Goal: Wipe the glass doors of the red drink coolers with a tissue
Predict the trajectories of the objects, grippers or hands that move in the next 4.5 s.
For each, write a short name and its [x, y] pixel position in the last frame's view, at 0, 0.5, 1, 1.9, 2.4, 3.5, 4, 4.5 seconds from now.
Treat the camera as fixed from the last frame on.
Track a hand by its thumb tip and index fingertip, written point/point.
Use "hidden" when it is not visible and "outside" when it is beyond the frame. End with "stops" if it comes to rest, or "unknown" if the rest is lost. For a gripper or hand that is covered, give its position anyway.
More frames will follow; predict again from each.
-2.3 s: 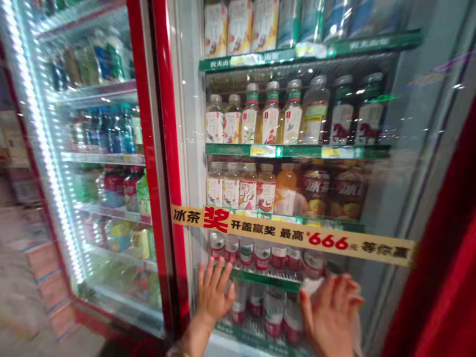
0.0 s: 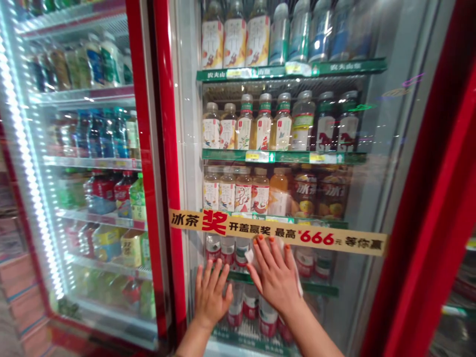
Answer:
white tissue: [274, 268] [265, 265] [313, 249] [384, 221] [350, 155] [205, 141] [284, 114] [384, 158]
left hand: [229, 283]/[228, 267] [211, 269]/[214, 254] [231, 231]/[230, 210] [232, 231]/[229, 210] [218, 218]/[213, 195] [214, 218]/[198, 199] [217, 221]/[209, 195] [229, 213]/[226, 190]
right hand: [253, 261]/[260, 239] [244, 264]/[233, 244] [285, 246]/[286, 224] [337, 209]/[370, 183] [303, 163]/[332, 125] [184, 158]/[169, 136] [246, 118]/[251, 84] [330, 154]/[369, 114]

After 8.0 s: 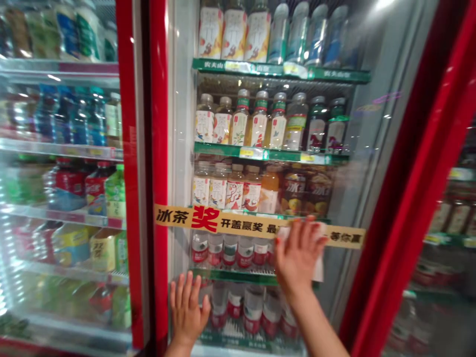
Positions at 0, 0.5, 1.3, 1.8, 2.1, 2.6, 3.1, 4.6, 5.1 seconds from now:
white tissue: [301, 252] [336, 247] [290, 256] [335, 220] [302, 191] [314, 164] [325, 57] outside [340, 3]
left hand: [203, 291]/[198, 279] [204, 290]/[199, 279] [215, 269]/[209, 252] [258, 215]/[262, 190] [256, 216]/[261, 191] [225, 127]/[225, 94] [214, 77]/[221, 33] [215, 16]/outside [205, 41]/outside
right hand: [277, 239]/[299, 222] [311, 234]/[342, 220] [263, 253]/[267, 231] [301, 212]/[319, 187] [275, 204]/[269, 175] [284, 172]/[276, 142] [289, 77]/[286, 28] [307, 24]/outside [306, 44]/outside

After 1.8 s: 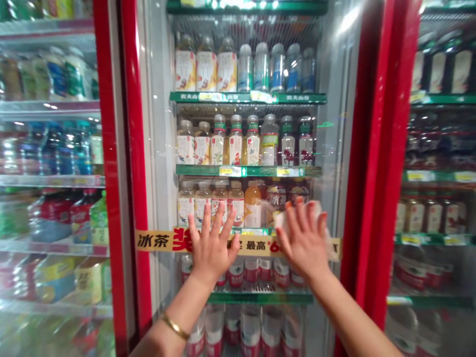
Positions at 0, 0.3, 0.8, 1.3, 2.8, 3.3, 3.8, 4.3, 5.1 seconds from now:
white tissue: [303, 231] [271, 206] [278, 181] [271, 92] [280, 31] [277, 51] [302, 37] outside outside
left hand: [237, 231]/[235, 208] [234, 233]/[234, 209] [194, 154]/[192, 126] [183, 111]/[184, 77] [181, 61]/[171, 6] [173, 81]/[168, 30] [174, 88]/[165, 35] [201, 22]/outside [205, 25]/outside
right hand: [276, 225]/[286, 201] [248, 220]/[240, 194] [253, 190]/[244, 163] [246, 108]/[237, 71] [259, 63]/[275, 15] [260, 79]/[281, 32] [282, 58]/[309, 18] [277, 24]/outside [233, 7]/outside

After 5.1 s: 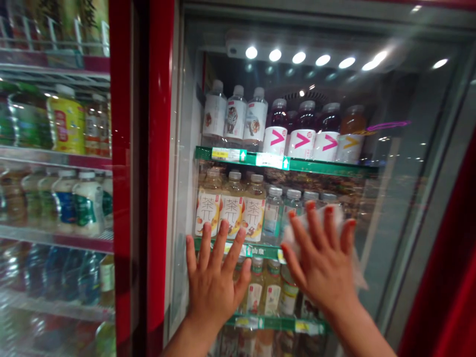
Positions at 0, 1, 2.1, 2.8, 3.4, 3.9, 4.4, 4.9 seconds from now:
white tissue: [321, 244] [384, 213] [317, 280] [336, 328] [368, 303] [372, 303] [362, 260] [362, 184]
left hand: [247, 256]/[244, 229] [230, 229]/[227, 200] [222, 260]/[219, 238] [220, 268]/[218, 246] [219, 272]/[218, 248] [219, 267]/[218, 247] [214, 280]/[221, 265] [231, 183]/[241, 145]
right hand: [281, 237]/[289, 208] [344, 208]/[387, 179] [293, 270]/[313, 247] [306, 316]/[325, 296] [346, 300]/[380, 286] [351, 299]/[390, 289] [327, 259]/[360, 239] [324, 192]/[342, 154]

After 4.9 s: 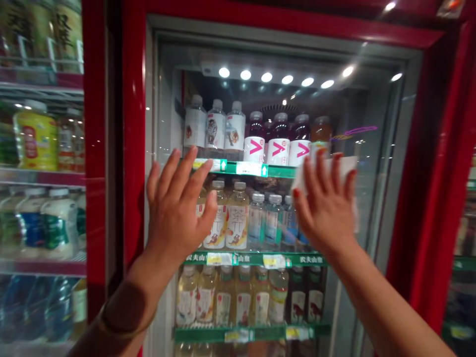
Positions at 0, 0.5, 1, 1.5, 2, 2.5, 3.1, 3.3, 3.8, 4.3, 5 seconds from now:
white tissue: [326, 190] [309, 157] [296, 146] [264, 132] [227, 84] [282, 153] [377, 206] [280, 267] [271, 314] [279, 314] [331, 298]
left hand: [209, 196]/[214, 161] [220, 163]/[228, 125] [220, 125]/[218, 95] [213, 118]/[200, 59] [196, 120]/[175, 69] [212, 132]/[208, 92] [206, 238]/[200, 207] [208, 253]/[205, 227] [218, 294]/[210, 271] [217, 294]/[211, 272] [253, 312]/[253, 287]
right hand: [297, 199]/[307, 164] [278, 170]/[281, 130] [266, 148]/[275, 105] [233, 142]/[234, 96] [195, 96]/[187, 55] [255, 165]/[249, 128] [348, 204]/[389, 181] [262, 265]/[279, 235] [251, 311]/[253, 286] [255, 310]/[252, 289] [323, 302]/[347, 283]

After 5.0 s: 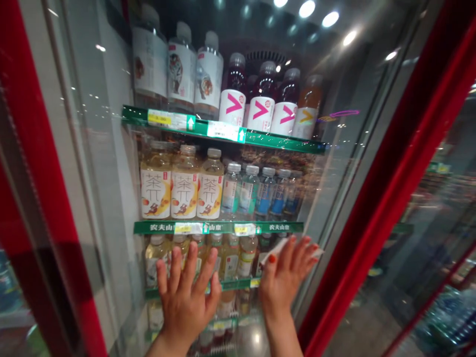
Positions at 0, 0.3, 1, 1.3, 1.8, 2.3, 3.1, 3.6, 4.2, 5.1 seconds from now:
white tissue: [289, 257] [295, 269] [272, 264] [311, 253] [297, 246] [311, 248] [252, 290] [268, 284] [290, 256] [268, 251]
left hand: [216, 273]/[214, 254] [214, 273]/[211, 256] [214, 276]/[210, 259] [188, 275]/[172, 259] [189, 276]/[172, 259] [187, 276]/[171, 259] [186, 277]/[171, 260] [185, 277]/[171, 260] [182, 280]/[164, 264] [148, 294]/[144, 271]
right hand: [281, 260]/[304, 245] [272, 268]/[287, 252] [250, 268]/[260, 245] [292, 255]/[316, 239] [277, 249]/[300, 232] [296, 246]/[325, 232] [227, 292]/[222, 283] [246, 282]/[254, 266] [266, 257]/[288, 238] [244, 252]/[258, 229]

